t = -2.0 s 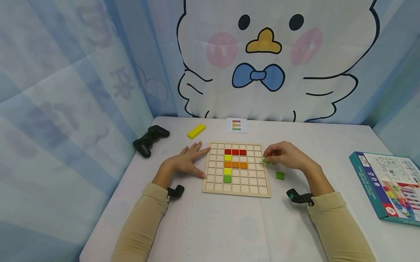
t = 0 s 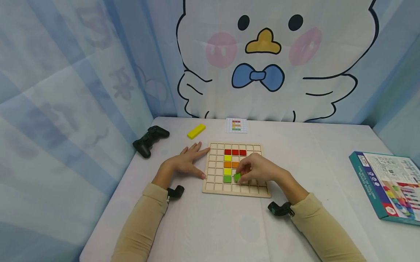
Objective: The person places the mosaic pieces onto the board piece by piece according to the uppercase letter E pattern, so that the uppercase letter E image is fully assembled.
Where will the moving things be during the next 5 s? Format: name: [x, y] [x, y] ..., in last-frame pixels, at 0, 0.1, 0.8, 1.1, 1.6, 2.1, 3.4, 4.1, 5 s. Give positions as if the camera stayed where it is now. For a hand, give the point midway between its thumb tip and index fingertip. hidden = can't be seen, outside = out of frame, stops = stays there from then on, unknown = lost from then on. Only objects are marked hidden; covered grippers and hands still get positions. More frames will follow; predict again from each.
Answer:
right hand: [239, 178] [238, 179] [237, 180] [237, 180] [238, 179] [245, 166] [275, 169] [280, 176] [276, 168]

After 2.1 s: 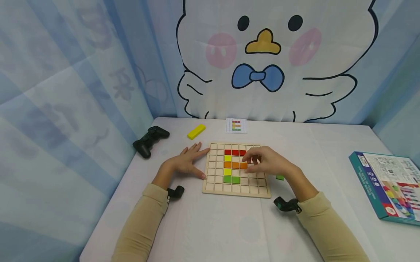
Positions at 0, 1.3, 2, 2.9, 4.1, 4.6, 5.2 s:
green square mosaic tile: [280, 177] [280, 177] [279, 176] [277, 169] [266, 152] [258, 154] [251, 162]
right hand: [245, 166] [275, 169] [279, 176] [276, 168] [268, 152] [261, 155] [253, 163]

